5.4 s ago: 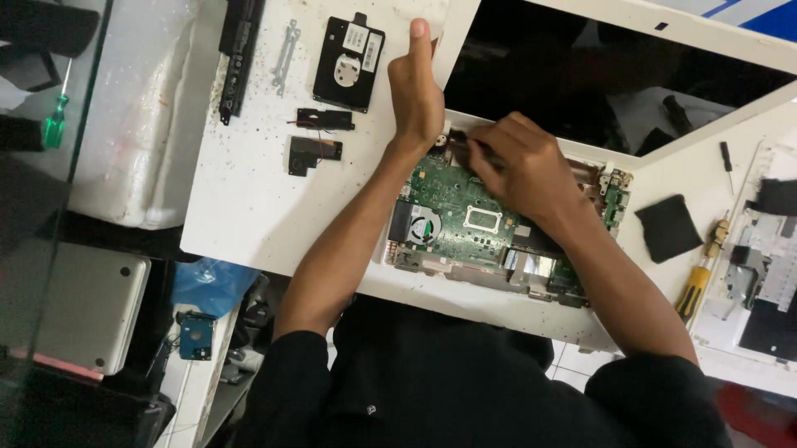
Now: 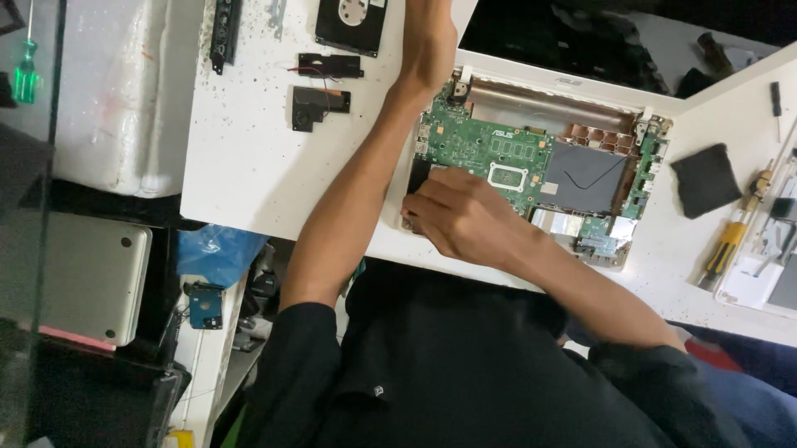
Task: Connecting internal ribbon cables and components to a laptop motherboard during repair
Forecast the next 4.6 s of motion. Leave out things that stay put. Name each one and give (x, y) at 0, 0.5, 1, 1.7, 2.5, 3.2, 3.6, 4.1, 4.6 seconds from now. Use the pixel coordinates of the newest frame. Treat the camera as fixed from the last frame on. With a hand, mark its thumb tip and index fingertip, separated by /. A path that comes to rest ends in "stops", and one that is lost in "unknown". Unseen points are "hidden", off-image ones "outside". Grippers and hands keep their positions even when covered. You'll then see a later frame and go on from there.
small black cleaning sponge: hidden hidden (453, 179) (446, 154) (438, 127) hidden hidden hidden hidden
right hand: (413, 213)/(407, 209) (413, 211)/(415, 209) (443, 211)/(437, 215) (428, 164)/(421, 161) (427, 139)/(422, 137) (429, 115)/(421, 118) (431, 102)/(424, 106) (443, 76)/(432, 75) (434, 72)/(434, 69)

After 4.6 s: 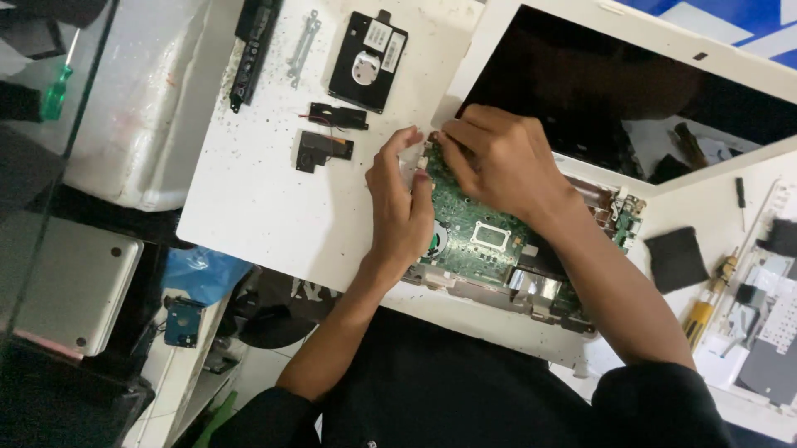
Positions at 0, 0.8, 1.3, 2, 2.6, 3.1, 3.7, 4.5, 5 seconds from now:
small black cleaning sponge: hidden hidden hidden hidden hidden (440, 213) (457, 207) (477, 200) (451, 247)
left hand: (422, 164)/(417, 128) (428, 92)/(444, 86) (470, 50)/(481, 64) (455, 55)/(478, 39) (432, 51)/(468, 68) (437, 55)/(444, 23) (441, 57)/(449, 30) (400, 280)/(444, 209) (421, 295)/(444, 235)
right hand: (437, 146)/(437, 143) (447, 139)/(448, 144) (447, 141)/(442, 142) (445, 157)/(440, 157) (439, 148)/(429, 145) (446, 213)/(441, 200) (457, 216)/(454, 222) (477, 231)/(477, 225) (470, 246)/(472, 238)

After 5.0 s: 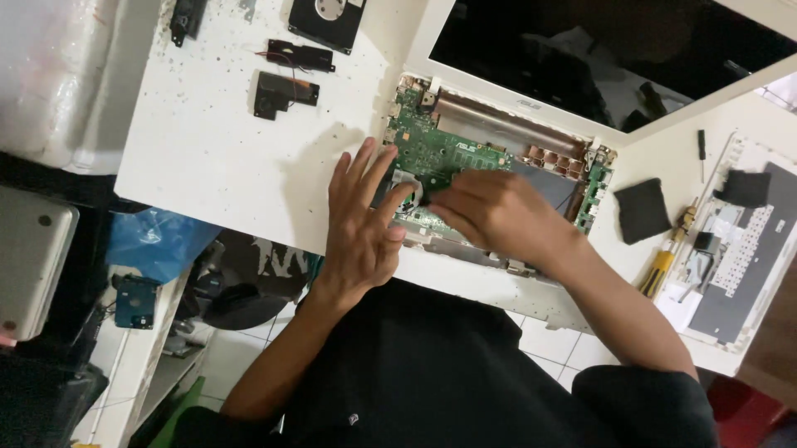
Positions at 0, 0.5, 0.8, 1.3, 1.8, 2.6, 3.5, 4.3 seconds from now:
small black cleaning sponge: (427, 197) (436, 178) (427, 179) (427, 175) (433, 180) (430, 178) (440, 171) (434, 182)
left hand: (397, 240)/(419, 181) (422, 224)/(421, 182) (422, 220)/(420, 181) (425, 224)/(421, 180) (426, 223)/(421, 177) (427, 228)/(421, 179) (429, 224)/(427, 180) (432, 224)/(428, 180)

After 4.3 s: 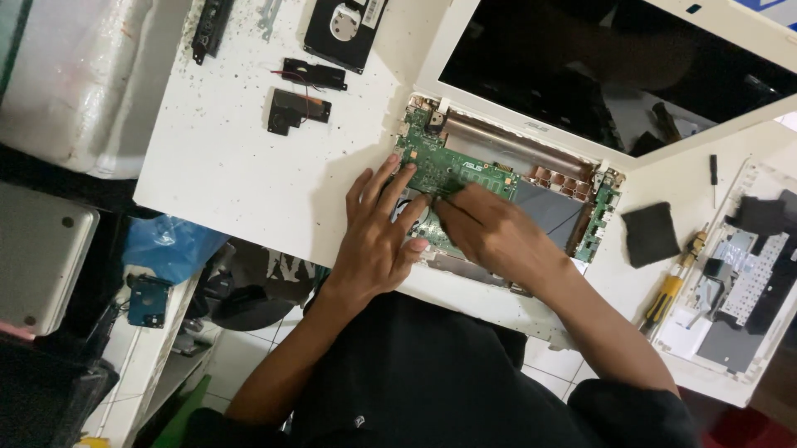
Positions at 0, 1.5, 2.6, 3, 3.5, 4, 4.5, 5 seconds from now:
small black cleaning sponge: (435, 202) (451, 208) (496, 237) (489, 263) (500, 252) (536, 195) (530, 174) (506, 170)
left hand: (431, 245)/(430, 199) (398, 240)/(425, 187) (466, 280)/(482, 212) (470, 278)/(486, 212) (474, 274)/(486, 209) (478, 275)/(488, 211) (476, 271)/(483, 211) (452, 262)/(468, 203)
right hand: (448, 211)/(442, 206) (447, 251)/(439, 243) (487, 264)/(487, 254) (497, 259)/(497, 249) (511, 239)/(509, 232) (539, 202)/(539, 192) (535, 181)/(541, 171) (515, 171)/(519, 165)

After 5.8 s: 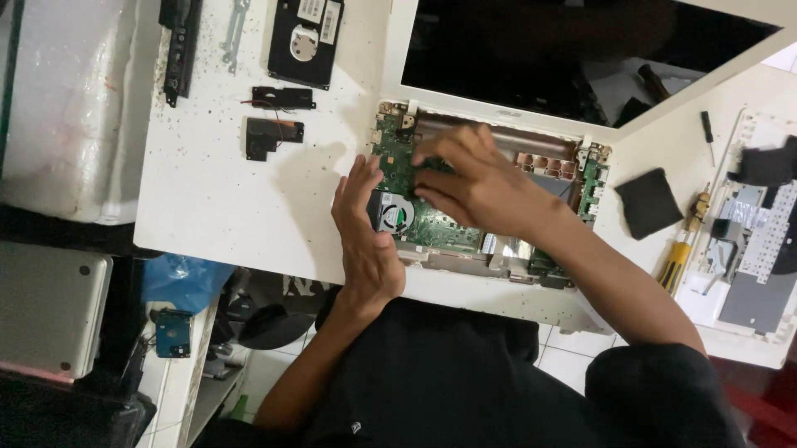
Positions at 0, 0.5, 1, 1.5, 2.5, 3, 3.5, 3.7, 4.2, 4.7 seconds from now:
small black cleaning sponge: (417, 183) (385, 179) (380, 181) hidden hidden hidden hidden hidden hidden hidden
left hand: (383, 241)/(384, 173) (366, 238)/(365, 173) (349, 245)/(351, 175) (351, 242)/(354, 176) (353, 235)/(352, 176) (378, 226)/(370, 175) (379, 224)/(372, 175) (378, 227)/(372, 175) (379, 227)/(375, 179) (398, 220)/(390, 175)
right hand: (423, 177)/(428, 169) (385, 173)/(392, 165) (374, 188)/(382, 182) (366, 175)/(374, 170) (372, 142)/(365, 142) (374, 128)/(378, 117) (400, 91)/(381, 94) (400, 82)/(391, 90) (406, 94)/(395, 87) (394, 91)/(394, 95)

